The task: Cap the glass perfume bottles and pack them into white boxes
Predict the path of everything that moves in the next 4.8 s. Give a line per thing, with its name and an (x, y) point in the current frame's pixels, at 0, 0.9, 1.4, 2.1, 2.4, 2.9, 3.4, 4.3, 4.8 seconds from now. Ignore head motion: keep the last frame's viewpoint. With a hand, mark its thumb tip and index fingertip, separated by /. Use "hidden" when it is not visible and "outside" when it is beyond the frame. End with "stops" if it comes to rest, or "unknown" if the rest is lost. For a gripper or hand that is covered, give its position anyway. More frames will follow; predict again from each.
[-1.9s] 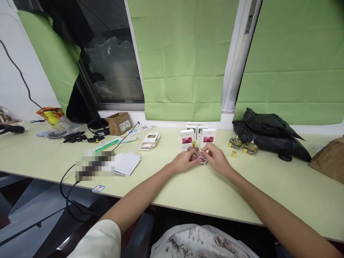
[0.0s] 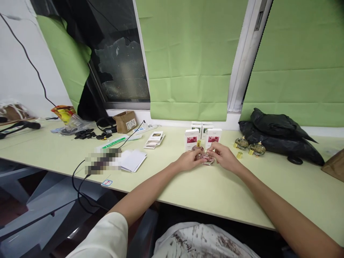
left hand: (207, 161)/(205, 156) (207, 159)/(205, 157) (207, 155)/(201, 160) (207, 153)/(200, 161) (208, 153)/(201, 160) (209, 159)/(202, 160) stops

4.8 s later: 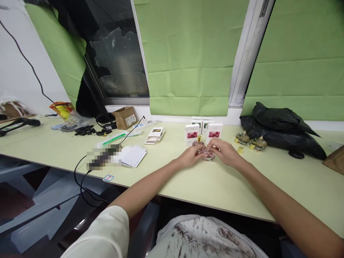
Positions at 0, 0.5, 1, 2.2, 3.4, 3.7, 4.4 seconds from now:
left hand: (208, 155)/(208, 149) (208, 155)/(208, 149) (208, 155)/(208, 149) (207, 155)/(209, 149) (205, 154)/(205, 150) (203, 152)/(207, 149) (202, 144)/(202, 148)

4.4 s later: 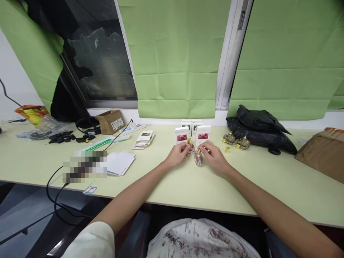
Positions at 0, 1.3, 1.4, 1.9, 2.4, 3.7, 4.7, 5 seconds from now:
round pink glass perfume bottle: (198, 159) (199, 159) (200, 158) (204, 154) stops
left hand: (192, 146)/(192, 150) (184, 140)/(184, 142) (185, 141)/(185, 143) (186, 142)/(185, 143) (186, 143)/(186, 144) (199, 155)/(198, 150) stops
right hand: (202, 148)/(199, 151) (199, 150)/(199, 152) (200, 150)/(200, 150) (204, 146)/(207, 147) (207, 145)/(206, 147) (205, 147)/(208, 151) stops

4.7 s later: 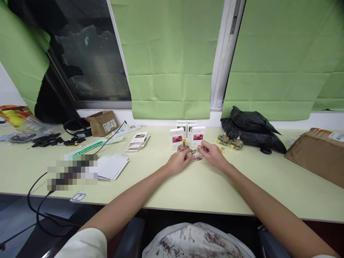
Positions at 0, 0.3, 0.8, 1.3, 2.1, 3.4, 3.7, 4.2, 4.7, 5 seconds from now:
gold perfume cap: (223, 150) (223, 150) (223, 150) (223, 150) hidden hidden hidden (218, 148) (203, 141) (200, 143)
right hand: (199, 148)/(205, 152) (200, 148)/(205, 152) (200, 148)/(203, 152) (200, 148)/(199, 148) (201, 148)/(199, 147) (204, 144)/(204, 145) (220, 144)/(222, 144) (219, 147)/(221, 145) (203, 144)/(203, 137) (201, 146)/(199, 141)

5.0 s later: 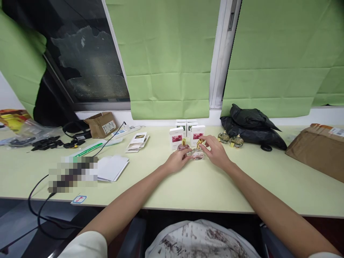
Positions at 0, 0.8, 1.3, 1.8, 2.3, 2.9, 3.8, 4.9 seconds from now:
round pink glass perfume bottle: (198, 155) (197, 154) (197, 155) (197, 155) (197, 154) (197, 155) (202, 149) (203, 148)
left hand: (192, 156)/(192, 150) (192, 156)/(192, 150) (192, 156)/(192, 150) (192, 156)/(192, 150) (192, 156)/(192, 150) (192, 154)/(191, 150) (179, 146)/(180, 139) (176, 143)/(174, 140)
right hand: (201, 145)/(199, 140) (200, 147)/(196, 144) (200, 148)/(197, 146) (199, 148)/(198, 147) (199, 149)/(198, 148) (199, 149)/(197, 144) (200, 148)/(205, 148) (194, 153)/(191, 146)

